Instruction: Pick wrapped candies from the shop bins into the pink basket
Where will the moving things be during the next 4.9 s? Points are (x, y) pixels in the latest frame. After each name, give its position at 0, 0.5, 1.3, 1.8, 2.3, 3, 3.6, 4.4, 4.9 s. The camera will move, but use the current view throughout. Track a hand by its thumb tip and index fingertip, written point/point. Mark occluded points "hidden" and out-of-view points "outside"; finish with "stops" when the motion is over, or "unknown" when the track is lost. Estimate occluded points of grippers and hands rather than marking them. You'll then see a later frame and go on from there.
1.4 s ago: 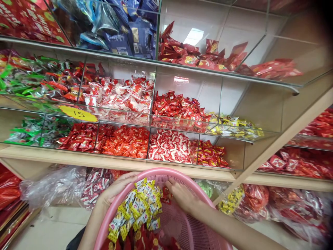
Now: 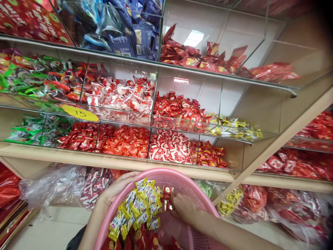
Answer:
pink plastic basket: (163, 219) (164, 206) (163, 199) (164, 198) (163, 197) stops
handful of red wrapped candies: hidden hidden (163, 105) (161, 104) (176, 92) (183, 99) (162, 101) (178, 94) (174, 95)
right hand: (173, 211)/(173, 202) (172, 172)/(178, 172) (168, 109)/(163, 106) (166, 110)/(162, 110) (172, 95)/(174, 97) (180, 92)/(180, 91) (161, 109)/(163, 103) (172, 102)/(177, 97) (172, 100)/(175, 97)

